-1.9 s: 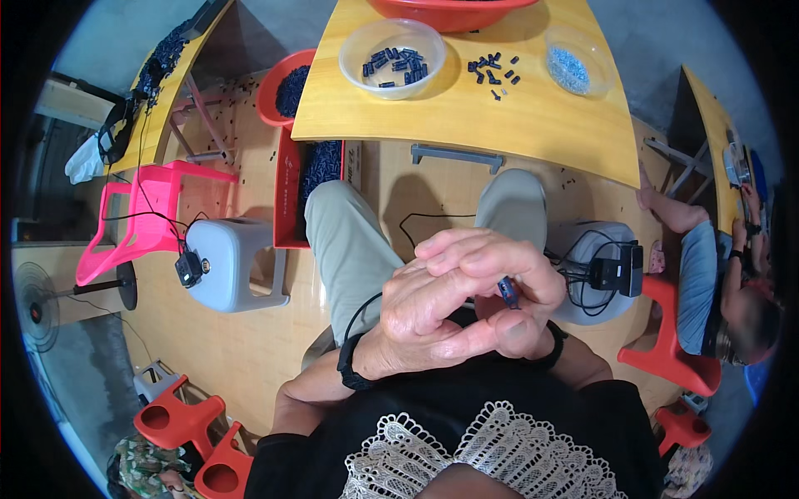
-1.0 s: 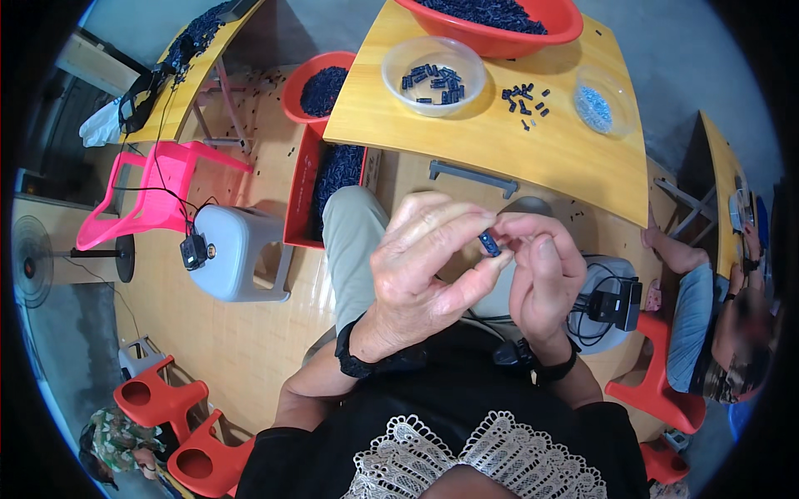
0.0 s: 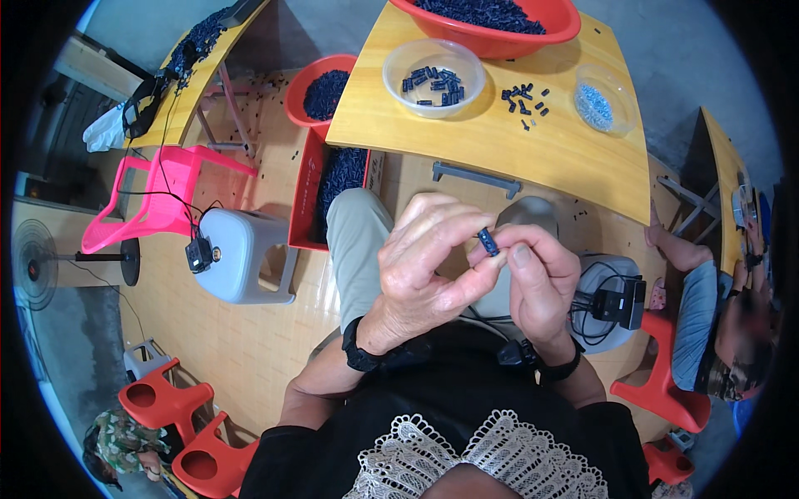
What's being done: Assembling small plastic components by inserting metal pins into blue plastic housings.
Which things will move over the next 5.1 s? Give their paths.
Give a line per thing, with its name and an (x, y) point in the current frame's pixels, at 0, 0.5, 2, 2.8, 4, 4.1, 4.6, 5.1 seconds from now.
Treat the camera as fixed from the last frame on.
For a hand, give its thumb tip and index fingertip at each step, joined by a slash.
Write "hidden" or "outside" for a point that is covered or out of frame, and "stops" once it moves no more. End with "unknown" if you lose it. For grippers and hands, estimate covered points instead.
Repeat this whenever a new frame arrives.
left hand: (495, 252)/(489, 220) (498, 249)/(482, 206) (449, 177)/(450, 170) (430, 190)/(431, 185) (405, 142)/(404, 135) (405, 143)/(404, 135) (461, 152)/(462, 141) (461, 150)/(462, 143)
right hand: (513, 250)/(494, 241) (517, 235)/(490, 234) (538, 148)/(538, 146) (550, 111)/(552, 108) (503, 79)/(511, 64) (505, 86)/(511, 71) (551, 102)/(550, 92) (540, 109)/(543, 105)

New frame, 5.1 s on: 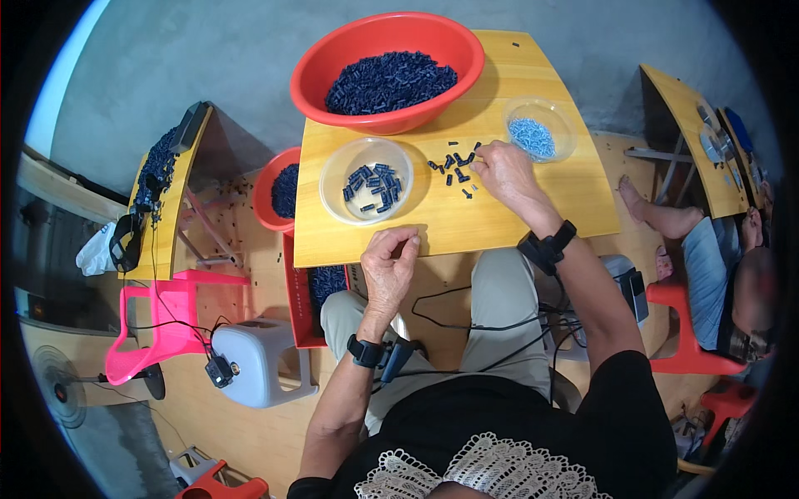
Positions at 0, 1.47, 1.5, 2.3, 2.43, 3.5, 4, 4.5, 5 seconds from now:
small dark metal pin: hidden (413, 225) (413, 226) (413, 223) (413, 223) (398, 223) (418, 233) (429, 229) (453, 198)
left hand: (414, 240)/(413, 233) (411, 229)/(410, 225) (412, 228)/(410, 225) (413, 226)/(413, 223) (412, 226)/(411, 223) (395, 226)/(393, 216) (416, 235)/(417, 227) (425, 233)/(426, 227) (443, 198)/(452, 195)
right hand: (480, 163)/(482, 157) (467, 166)/(466, 158) (468, 157)/(467, 148) (436, 166)/(433, 148) (419, 177)/(411, 164) (491, 197)/(487, 194) (481, 188)/(482, 188) (486, 191)/(486, 188) (478, 193)/(475, 190)

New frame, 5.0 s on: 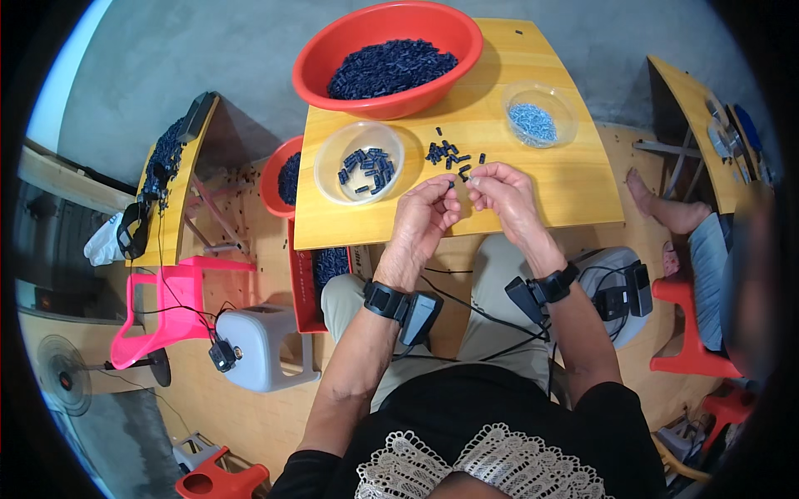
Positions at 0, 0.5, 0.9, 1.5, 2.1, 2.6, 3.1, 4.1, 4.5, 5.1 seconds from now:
small dark metal pin: (451, 183) (461, 182) (455, 201) (441, 238) (430, 258) (425, 268) (423, 275) (422, 278) (424, 279) (422, 287)
tiny light blue plastic part: (468, 182) (465, 182) (458, 201) (442, 241) (432, 262) (427, 269) (426, 274) (423, 279) (425, 283) (427, 285)
left hand: (441, 183)/(450, 181) (457, 186)/(460, 185) (453, 195)/(455, 195) (434, 242)/(437, 238) (429, 265)/(429, 261) (422, 272)/(424, 268) (420, 280)/(418, 274) (417, 284)/(420, 279) (414, 284)/(421, 285) (422, 292)/(420, 286)
right hand: (476, 178)/(473, 175) (473, 182)/(469, 178) (464, 195)/(459, 191) (454, 243)/(449, 234) (443, 269)/(440, 262) (435, 276)/(435, 270) (431, 276)/(429, 272) (428, 283)/(426, 275) (433, 286)/(428, 281) (436, 287)/(432, 280)

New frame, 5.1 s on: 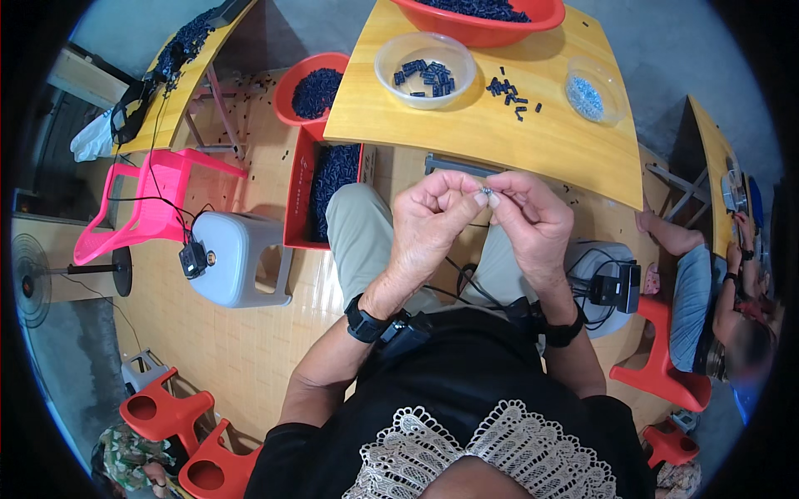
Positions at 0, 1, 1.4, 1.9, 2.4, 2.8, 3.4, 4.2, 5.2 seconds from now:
left hand: (482, 196)/(479, 190) (477, 197)/(478, 192) (468, 197)/(468, 192) (467, 197)/(472, 184) (470, 196)/(471, 184) (465, 194)/(464, 191) (471, 201)/(471, 193) (464, 187)/(469, 192) (464, 204)/(461, 197)
right hand: (493, 197)/(493, 187) (490, 199)/(487, 189) (487, 197)/(488, 188) (484, 196)/(483, 192) (483, 193)/(477, 190) (482, 195)/(483, 189) (481, 198)/(480, 196) stops

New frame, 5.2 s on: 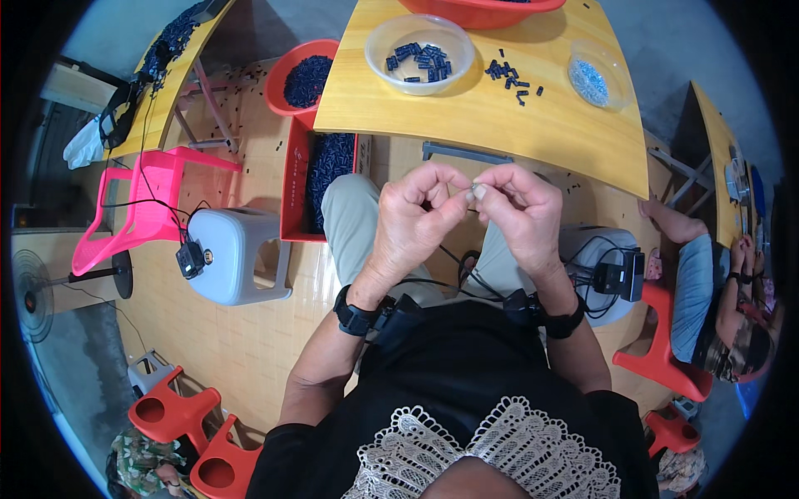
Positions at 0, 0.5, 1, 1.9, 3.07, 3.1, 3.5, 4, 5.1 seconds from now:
right hand: (480, 190)/(478, 186) (477, 191)/(473, 186) (482, 189)/(473, 188) (478, 198)/(476, 189) (483, 192)/(478, 180) (483, 191)/(478, 181) (491, 188)/(482, 179) (489, 196)/(488, 187) (486, 201)/(475, 202)

